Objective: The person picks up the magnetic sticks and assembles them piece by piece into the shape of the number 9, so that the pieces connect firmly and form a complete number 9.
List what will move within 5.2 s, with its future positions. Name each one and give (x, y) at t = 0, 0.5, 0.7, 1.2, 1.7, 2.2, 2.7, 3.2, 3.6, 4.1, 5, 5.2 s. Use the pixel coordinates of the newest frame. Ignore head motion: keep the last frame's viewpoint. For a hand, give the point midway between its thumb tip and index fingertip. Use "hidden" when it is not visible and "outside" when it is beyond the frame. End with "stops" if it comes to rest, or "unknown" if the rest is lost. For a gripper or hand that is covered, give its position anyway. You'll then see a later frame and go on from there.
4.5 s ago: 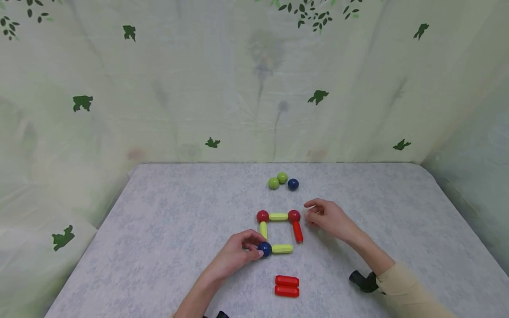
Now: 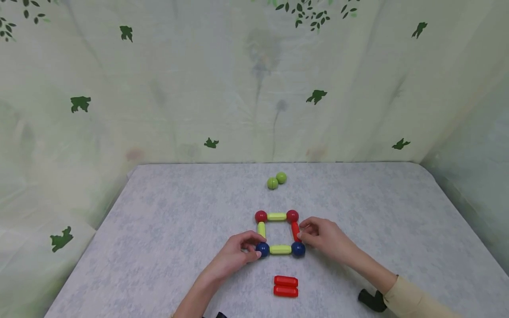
red magnetic stick: (286, 281) (286, 281) (286, 281) (286, 281) (286, 281) (286, 281) (286, 281) (286, 281) (286, 281) (286, 280) (302, 273) (301, 271)
right hand: (291, 233) (287, 232) (287, 233) (287, 231) (287, 231) (288, 236) (288, 248) (289, 249) (279, 281) (274, 283) (293, 274) (292, 272)

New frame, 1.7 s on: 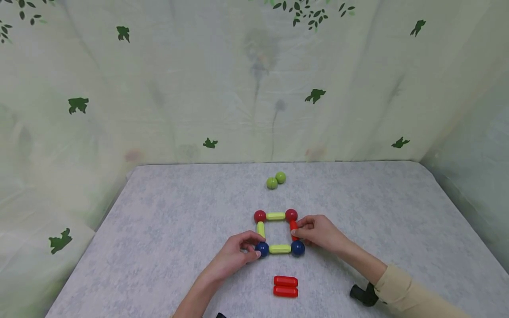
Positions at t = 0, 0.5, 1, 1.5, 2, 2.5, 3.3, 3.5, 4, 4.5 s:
red magnetic stick: (285, 281) (285, 281) (285, 281) (285, 281) (285, 281) (285, 280) (302, 273) (300, 271) stops
right hand: (286, 231) (287, 236) (287, 248) (289, 249) (278, 281) (274, 283) (292, 274) (291, 272) (292, 266) (298, 226)

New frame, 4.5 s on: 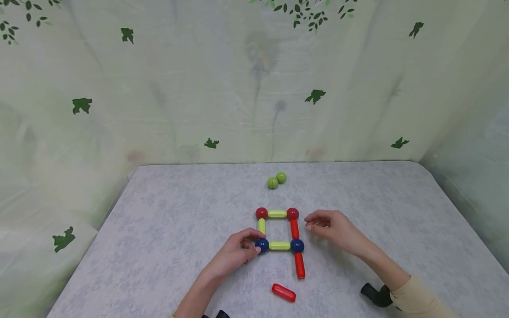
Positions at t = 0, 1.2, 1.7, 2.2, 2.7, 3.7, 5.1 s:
green magnetic ball: (282, 178) (281, 177) (286, 179) (286, 182) (294, 200) (307, 267) (302, 287)
right hand: (299, 225) (271, 177) (273, 181) (275, 183) (283, 200) (294, 265) (290, 288)

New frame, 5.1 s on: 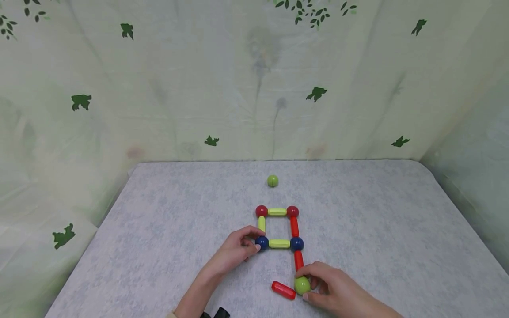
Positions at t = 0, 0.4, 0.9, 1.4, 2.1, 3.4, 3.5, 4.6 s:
left hand: (255, 241) (255, 241) (250, 227) (247, 209) (264, 232) (275, 286) (275, 285) (264, 250)

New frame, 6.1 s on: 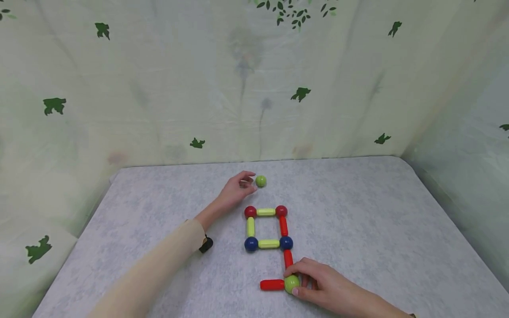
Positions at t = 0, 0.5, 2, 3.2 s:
green magnetic ball: (261, 181) (262, 181) (246, 220) hidden
left hand: (249, 182) (255, 180) (241, 220) unknown

